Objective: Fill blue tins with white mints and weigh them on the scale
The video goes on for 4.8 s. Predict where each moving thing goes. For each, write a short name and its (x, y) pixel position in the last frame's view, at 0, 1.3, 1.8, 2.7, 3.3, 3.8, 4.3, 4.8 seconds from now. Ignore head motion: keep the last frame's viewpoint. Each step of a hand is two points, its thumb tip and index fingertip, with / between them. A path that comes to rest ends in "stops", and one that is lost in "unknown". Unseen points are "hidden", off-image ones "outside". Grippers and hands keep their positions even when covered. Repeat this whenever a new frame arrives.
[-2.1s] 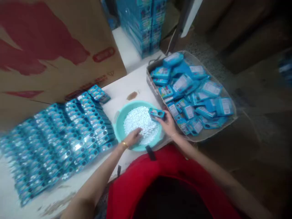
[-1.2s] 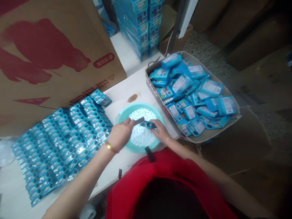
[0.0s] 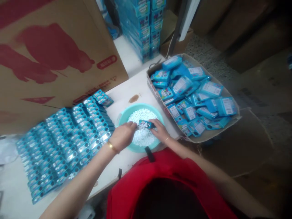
narrow metal scoop: (140, 127) (142, 131) (140, 124) (114, 97) (130, 112) (143, 137) (150, 128) (140, 129)
blue mint tin: (146, 124) (154, 118) (145, 124) (118, 104) (110, 105) stops
blue mint tin: hidden hidden hidden (171, 108) (176, 108) (176, 122) (161, 154) (157, 130)
left hand: (135, 130)/(136, 130) (136, 136)/(138, 131) (137, 129)/(139, 127) (115, 104)/(112, 102) (125, 116)/(126, 114) (139, 142)/(145, 139) (147, 134)/(148, 130) (132, 135)/(136, 131)
right hand: (151, 128)/(147, 122) (154, 122)/(156, 116) (150, 128)/(146, 122) (171, 110)/(170, 102) (175, 108)/(176, 103) (181, 121)/(176, 120) (174, 165)/(155, 145) (156, 141)/(156, 122)

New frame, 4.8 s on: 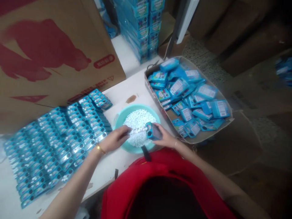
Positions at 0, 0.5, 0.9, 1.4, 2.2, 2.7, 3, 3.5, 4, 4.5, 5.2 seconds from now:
narrow metal scoop: (137, 130) (140, 132) (134, 117) (142, 132) (141, 127) (139, 127) (142, 134) (137, 128) (132, 117) (143, 133) (138, 128)
blue mint tin: (154, 131) (147, 130) (157, 124) (158, 121) (146, 128) (151, 120) (153, 118) (144, 126) (147, 123) (151, 118) (143, 127)
left hand: (129, 136)/(133, 132) (131, 136)/(135, 138) (128, 123)/(132, 121) (140, 135)/(143, 131) (133, 133)/(139, 127) (136, 132)/(140, 128) (141, 138)/(143, 134) (130, 133)/(135, 129) (126, 122)/(130, 119) (139, 139)/(144, 135) (130, 133)/(136, 126)
right hand: (153, 143)/(153, 124) (147, 141)/(147, 123) (155, 130)/(154, 123) (156, 125)/(159, 118) (149, 131)/(145, 125) (152, 125)/(154, 119) (152, 124)/(155, 117) (149, 130)/(145, 124) (151, 128)/(149, 121) (151, 123)/(153, 117) (148, 131)/(143, 125)

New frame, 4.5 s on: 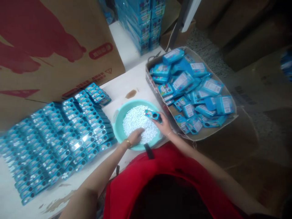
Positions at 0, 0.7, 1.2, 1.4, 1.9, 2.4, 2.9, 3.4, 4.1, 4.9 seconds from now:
narrow metal scoop: (145, 130) (140, 125) (136, 116) (143, 128) (140, 128) (143, 124) (135, 108) (108, 97) (140, 118) (135, 125)
blue mint tin: (153, 115) (144, 124) (152, 119) (153, 117) (151, 119) (146, 123) (136, 111) (110, 104) (107, 105) (107, 105)
blue mint tin: hidden hidden hidden hidden hidden hidden hidden (179, 117) (170, 119) (153, 121)
left hand: (140, 136)/(145, 132) (132, 131)/(138, 124) (130, 122)/(134, 119) (141, 133)/(145, 129) (133, 134)/(136, 128) (132, 130)/(138, 126) (131, 116)/(130, 112) (107, 104)/(103, 103) (135, 125)/(139, 122) (128, 131)/(131, 128)
right hand: (153, 120)/(155, 113) (150, 128)/(145, 122) (153, 122)/(152, 116) (153, 121)/(154, 114) (152, 123)/(152, 116) (148, 127)/(145, 121) (165, 114)/(168, 104) (181, 124)/(181, 118) (176, 120)/(170, 117) (156, 127)/(156, 121)

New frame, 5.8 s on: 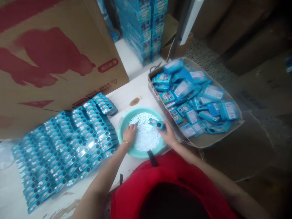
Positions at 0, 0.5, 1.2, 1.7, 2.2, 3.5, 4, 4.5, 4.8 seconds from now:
narrow metal scoop: (136, 125) (150, 139) (147, 132) (142, 127) (149, 141) (147, 136) (141, 134) (147, 132) (136, 127)
blue mint tin: (157, 123) (160, 121) (151, 130) (157, 123) (158, 122) (158, 124) (155, 125) (150, 130) (155, 127)
left hand: (133, 130)/(136, 127) (146, 144)/(149, 139) (139, 140)/(144, 135) (138, 132)/(143, 129) (144, 145)/(146, 141) (146, 142)/(148, 140) (135, 141)/(136, 137) (139, 137)/(142, 138) (131, 130)/(133, 129)
right hand: (158, 129)/(160, 123) (160, 127)/(163, 122) (157, 134)/(153, 128) (159, 128)/(160, 122) (159, 128)/(162, 122) (159, 129)/(161, 123) (160, 130)/(158, 124) (156, 134)/(153, 128) (159, 131)/(157, 125)

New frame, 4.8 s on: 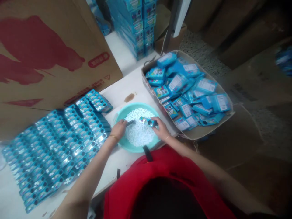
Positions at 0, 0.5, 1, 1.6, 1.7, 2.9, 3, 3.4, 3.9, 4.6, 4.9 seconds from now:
narrow metal scoop: (130, 123) (142, 131) (138, 127) (144, 122) (126, 104) (141, 125) (142, 128) (140, 128) (139, 129) (139, 127) (145, 132)
blue mint tin: (149, 122) (152, 117) (144, 125) (143, 126) (127, 109) (109, 113) stops
blue mint tin: hidden hidden hidden hidden hidden (181, 108) (179, 112) (161, 121) (147, 126) (151, 118) (153, 116)
left hand: (125, 126)/(128, 125) (138, 135)/(138, 132) (132, 133)/(134, 133) (137, 127)/(137, 124) (122, 114)/(120, 112) (139, 130)/(143, 127) (140, 132)/(144, 129) (133, 134)/(135, 130) (132, 132)/(136, 131) (135, 131)/(139, 128) (142, 138)/(145, 133)
right hand: (153, 126)/(151, 120) (152, 123)/(155, 117) (150, 129)/(146, 123) (148, 127)/(148, 118) (165, 108)/(167, 103) (177, 117)/(185, 108) (174, 120)/(181, 111) (161, 127)/(164, 120) (153, 130)/(148, 124) (152, 123)/(154, 117) (153, 122)/(157, 116)

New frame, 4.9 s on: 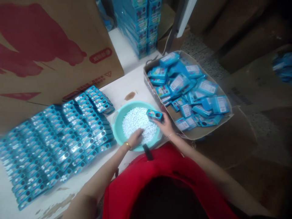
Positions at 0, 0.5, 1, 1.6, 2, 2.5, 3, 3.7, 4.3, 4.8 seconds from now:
narrow metal scoop: (145, 130) (143, 126) (134, 114) (146, 131) (141, 126) (140, 121) (142, 129) (140, 127) (134, 118) (147, 135)
blue mint tin: (155, 114) (148, 122) (150, 120) (153, 115) (150, 120) (147, 122) (151, 116) (146, 123) (151, 119) (152, 115)
left hand: (142, 136)/(145, 132) (134, 132)/(138, 130) (129, 122)/(132, 118) (142, 138)/(145, 133) (134, 134)/(137, 130) (133, 127)/(137, 125) (140, 133)/(144, 131) (133, 133)/(137, 130) (127, 125)/(131, 122) (142, 139)/(144, 136)
right hand: (154, 120)/(158, 115) (154, 127)/(150, 121) (154, 124)/(153, 118) (153, 121)/(156, 114) (155, 124)/(152, 118) (151, 126)/(148, 120) (152, 122)/(154, 116) (152, 127)/(149, 122) (153, 123)/(153, 117) (152, 121)/(155, 115)

